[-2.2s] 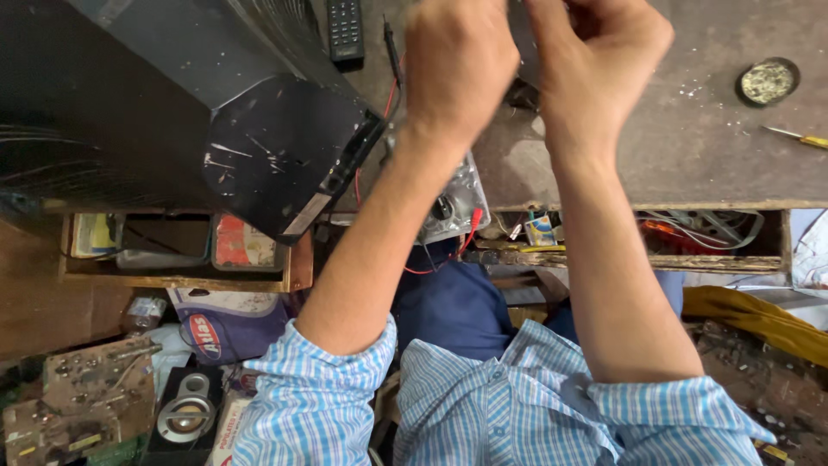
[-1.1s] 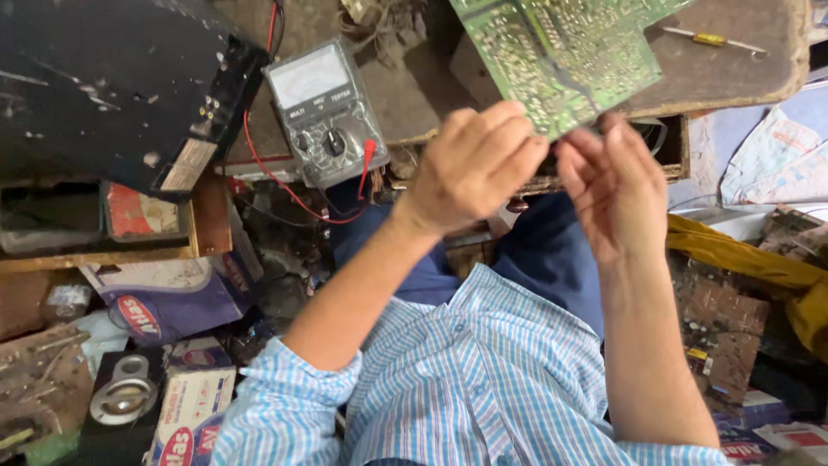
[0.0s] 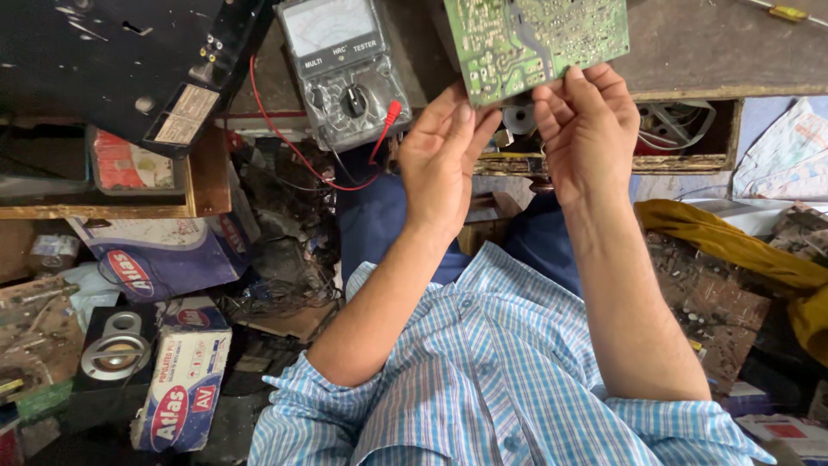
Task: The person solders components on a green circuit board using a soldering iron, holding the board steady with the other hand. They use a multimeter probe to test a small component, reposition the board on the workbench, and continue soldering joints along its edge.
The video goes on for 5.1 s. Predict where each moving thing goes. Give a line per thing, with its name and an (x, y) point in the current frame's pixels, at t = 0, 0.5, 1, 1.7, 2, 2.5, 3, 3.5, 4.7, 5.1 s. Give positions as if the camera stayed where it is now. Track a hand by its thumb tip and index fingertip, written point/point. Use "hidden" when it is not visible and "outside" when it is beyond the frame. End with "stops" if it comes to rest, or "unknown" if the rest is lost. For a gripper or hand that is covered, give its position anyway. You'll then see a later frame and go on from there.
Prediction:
green circuit board: (537, 36) (537, 20) (536, 17) (534, 25) (535, 25) (533, 22) (537, 21) (536, 24) outside outside
left hand: (466, 110)/(467, 79) (467, 94)/(469, 70) (470, 83)/(467, 65) (477, 94)/(475, 77) (477, 92)/(475, 77) (481, 92)/(479, 83) (482, 92)/(481, 83) (483, 92)/(481, 82) stops
right hand: (580, 67)/(583, 66) (580, 53)/(582, 57) (581, 53)/(583, 53) (577, 114)/(596, 104) (590, 134)/(602, 125) (589, 141)/(603, 132) (594, 153)/(605, 145) (598, 158)/(609, 149) outside outside

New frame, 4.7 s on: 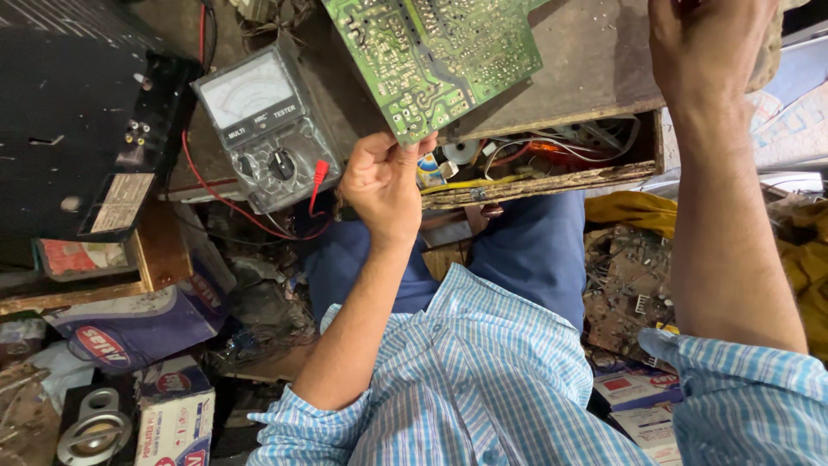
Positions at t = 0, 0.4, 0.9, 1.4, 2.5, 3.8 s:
green circuit board: (437, 52) (436, 53) (436, 55) (437, 53) (450, 70) (448, 71)
right hand: outside/(667, 13) outside/(652, 6) unknown

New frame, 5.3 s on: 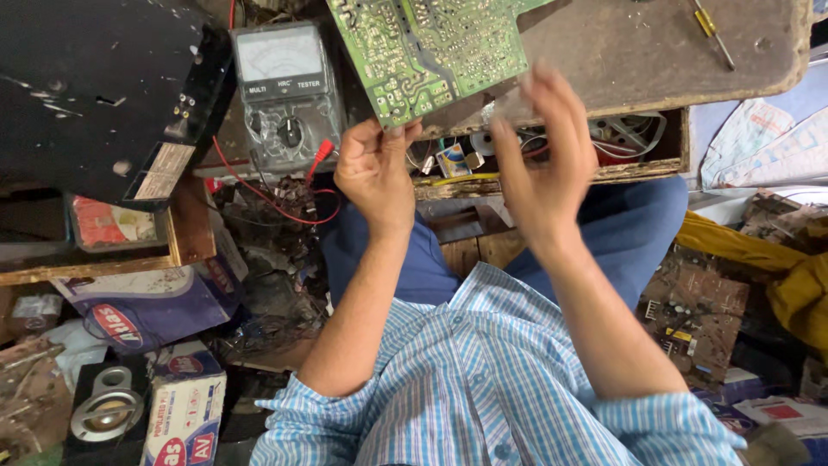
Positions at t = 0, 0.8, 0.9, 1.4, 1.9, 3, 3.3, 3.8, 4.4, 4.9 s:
green circuit board: (430, 45) (438, 41) (440, 42) (441, 52) (437, 69) (425, 52) stops
yellow-handled soldering iron: hidden hidden hidden (539, 201) (758, 233) outside (776, 24) (770, 28) (782, 20) (763, 25)
left hand: (397, 124)/(392, 120) (390, 133)/(392, 109) (387, 133)/(391, 108) (388, 129)/(394, 108) (391, 145)/(389, 123) stops
right hand: (498, 133)/(522, 104) (439, 136)/(442, 134) (440, 133)/(441, 133) (542, 171)/(526, 176) (778, 227)/(740, 204) (805, 18)/(784, 10) outside/(807, 38) outside/(800, 44) outside/(808, 36) (821, 43)/(794, 41)

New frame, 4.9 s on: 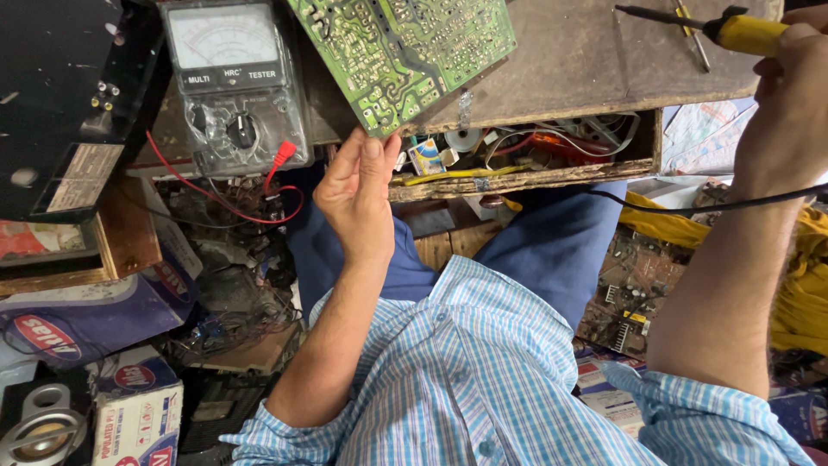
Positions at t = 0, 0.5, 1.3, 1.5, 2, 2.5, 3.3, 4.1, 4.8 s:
green circuit board: (404, 49) (404, 46) (429, 61) (430, 63) (432, 61) (429, 61) (432, 62) (437, 55) (437, 54)
yellow-handled soldering iron: (745, 34) (749, 12) (562, 168) (540, 176) (524, 173) (523, 175) (513, 191) (527, 180) (544, 179)
left hand: (373, 146)/(371, 119) (373, 146)/(371, 119) (383, 145)/(383, 118) (384, 147)/(383, 120) (386, 148)/(382, 122) (383, 146)/(379, 118) (383, 147)/(378, 119) (387, 118)/(385, 98) (388, 119)/(384, 98)
right hand: (798, 57)/(772, 53) (815, 13)/(784, 5) (606, 175)/(590, 167) (576, 184)/(563, 169) (561, 182)/(547, 167) (560, 186)/(548, 170) (544, 203)/(540, 188) (568, 196)/(557, 184) (581, 193)/(568, 182)

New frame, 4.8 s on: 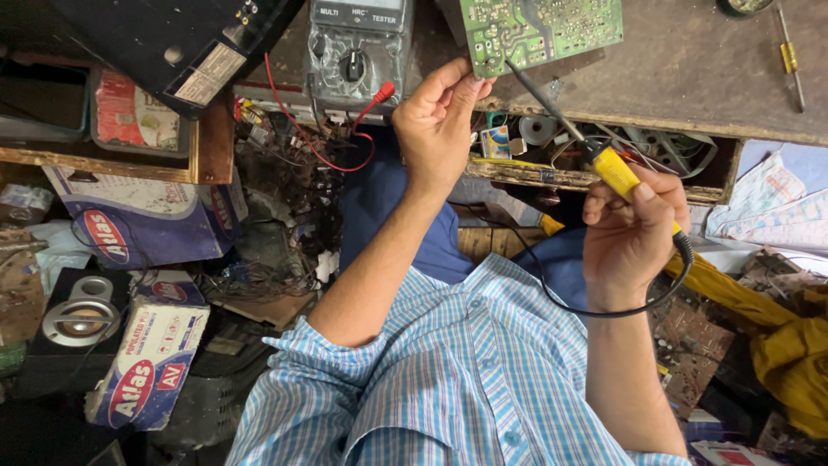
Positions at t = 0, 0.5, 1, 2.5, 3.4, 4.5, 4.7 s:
green circuit board: (541, 22) (541, 21) (544, 21) (514, 8) stops
yellow-handled soldering iron: (612, 168) (598, 166) (594, 174) (816, 46) outside (811, 46) (805, 51)
left hand: (477, 78)/(479, 57) (481, 83)/(478, 58) (483, 84)/(478, 58) (464, 97)/(460, 98) stops
right hand: (648, 187)/(636, 176) (635, 183)/(621, 174) (631, 189)/(618, 186) outside outside outside outside

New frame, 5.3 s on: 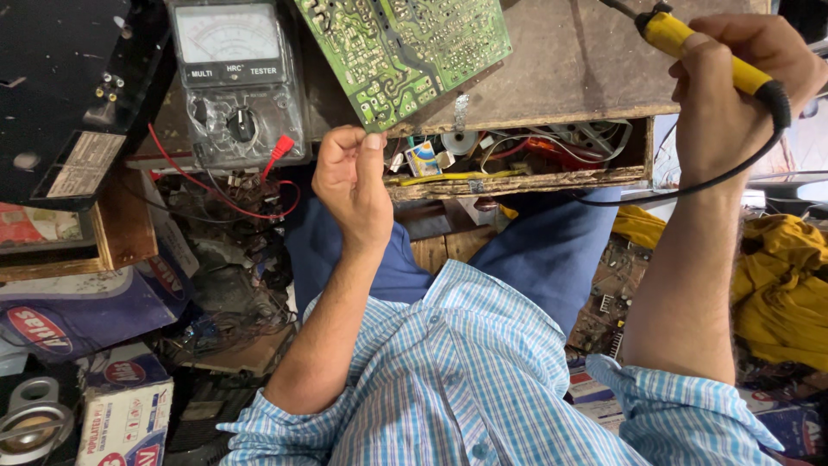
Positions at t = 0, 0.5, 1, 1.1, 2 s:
green circuit board: (402, 47) (403, 47) (424, 71) (427, 74) (423, 63)
yellow-handled soldering iron: (669, 34) (665, 37) (593, 167) (553, 189) (519, 189)
left hand: (374, 138)/(371, 139) (374, 137)/(371, 140) (389, 146)/(387, 142) (390, 148)/(391, 145) (380, 142)/(362, 109)
right hand: (712, 53)/(694, 47) (709, 51)/(692, 45) (638, 181)/(620, 175) (588, 201)/(572, 194) (553, 197)/(539, 188)

